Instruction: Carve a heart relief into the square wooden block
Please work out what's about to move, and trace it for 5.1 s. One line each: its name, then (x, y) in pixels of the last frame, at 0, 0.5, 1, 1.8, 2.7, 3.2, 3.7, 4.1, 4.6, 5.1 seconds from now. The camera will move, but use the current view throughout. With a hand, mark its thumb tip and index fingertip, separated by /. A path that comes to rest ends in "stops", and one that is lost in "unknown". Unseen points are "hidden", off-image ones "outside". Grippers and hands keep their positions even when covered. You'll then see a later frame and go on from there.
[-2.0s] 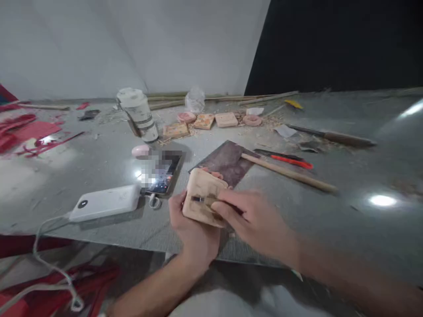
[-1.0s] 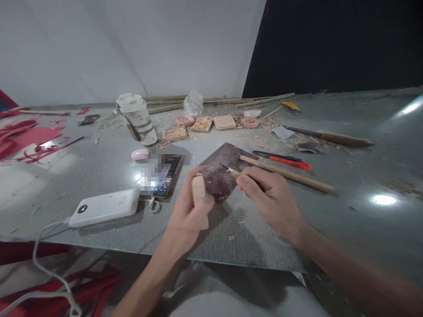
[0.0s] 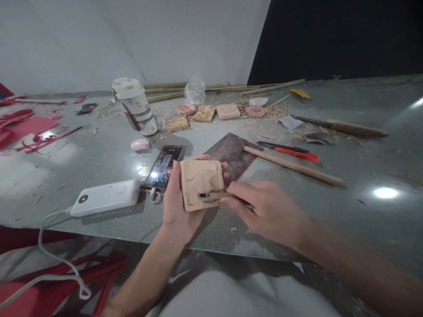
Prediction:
left hand: (178, 157)/(208, 157) (179, 158)/(209, 162) (182, 157)/(210, 162) (180, 158)/(208, 162) (179, 162)/(209, 163) (181, 161)/(212, 163) (189, 161)/(218, 166) (188, 161)/(217, 164) stops
right hand: (223, 197)/(238, 209) (222, 200)/(235, 212) (222, 202)/(234, 212) (221, 202)/(231, 212) (222, 202)/(231, 210) (222, 200)/(233, 209) (222, 201)/(229, 209) (220, 199)/(231, 208) (224, 194)/(236, 207) (223, 201)/(231, 209)

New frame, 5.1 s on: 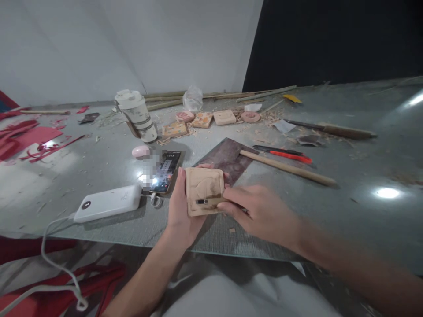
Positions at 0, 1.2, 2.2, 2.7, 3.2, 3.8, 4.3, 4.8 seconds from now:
square wooden block with heart relief: (205, 191) (204, 192) (204, 190) (212, 182) (234, 169) (233, 171) stops
small wooden-handled carving chisel: (220, 202) (218, 203) (219, 198) (234, 165) (265, 153) (262, 155) stops
left hand: (184, 166)/(212, 168) (180, 167)/(209, 169) (184, 168)/(210, 170) (188, 155)/(203, 146) (169, 169)/(169, 154) (160, 171)/(157, 164) (163, 181)/(150, 174) (163, 178)/(148, 176)
right hand: (221, 203)/(229, 211) (216, 204)/(228, 214) (214, 198)/(231, 213) (220, 179)/(224, 182) (245, 163)/(258, 170) (241, 164)/(254, 172) stops

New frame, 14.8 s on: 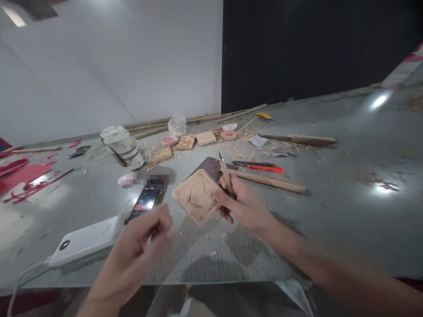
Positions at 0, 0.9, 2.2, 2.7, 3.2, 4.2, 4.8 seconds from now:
square wooden block with heart relief: (197, 196) (182, 220) (181, 218) (179, 221) (181, 217) (182, 220) (180, 212)
small wooden-handled carving chisel: (226, 175) (204, 178) (200, 218) (198, 221) (193, 216) (196, 220) (195, 213)
left hand: (167, 224)/(158, 236) (156, 195)/(202, 199) (161, 207)/(179, 180) (160, 212)/(179, 184) (162, 211)/(175, 185) (164, 210)/(180, 181) (165, 199)/(179, 178)
right hand: (209, 189)/(223, 191) (200, 197)/(207, 200) (204, 222)/(212, 233) (199, 226)/(213, 238) (193, 219)/(207, 229) (198, 223)/(214, 235) (194, 214)/(209, 229)

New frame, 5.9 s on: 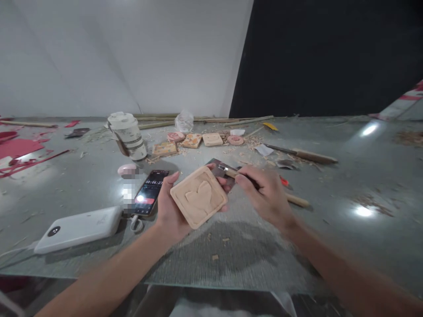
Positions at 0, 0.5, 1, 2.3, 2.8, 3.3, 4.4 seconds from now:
square wooden block with heart relief: (199, 196) (196, 195) (198, 196) (188, 184) (189, 187) (190, 190) (192, 192)
small wooden-handled carving chisel: (237, 176) (237, 176) (233, 183) (208, 206) (208, 208) (207, 210) (206, 211)
left hand: (182, 169)/(215, 165) (168, 163)/(213, 165) (173, 160)/(216, 168) (172, 169)/(189, 149) (172, 174)/(189, 152) (171, 177)/(189, 156) (171, 180)/(189, 161)
right hand: (237, 174)/(239, 188) (236, 176)/(239, 189) (231, 182)/(234, 193) (210, 207)/(220, 220) (211, 211)/(216, 222) (210, 214)/(216, 224) (210, 215)/(216, 226)

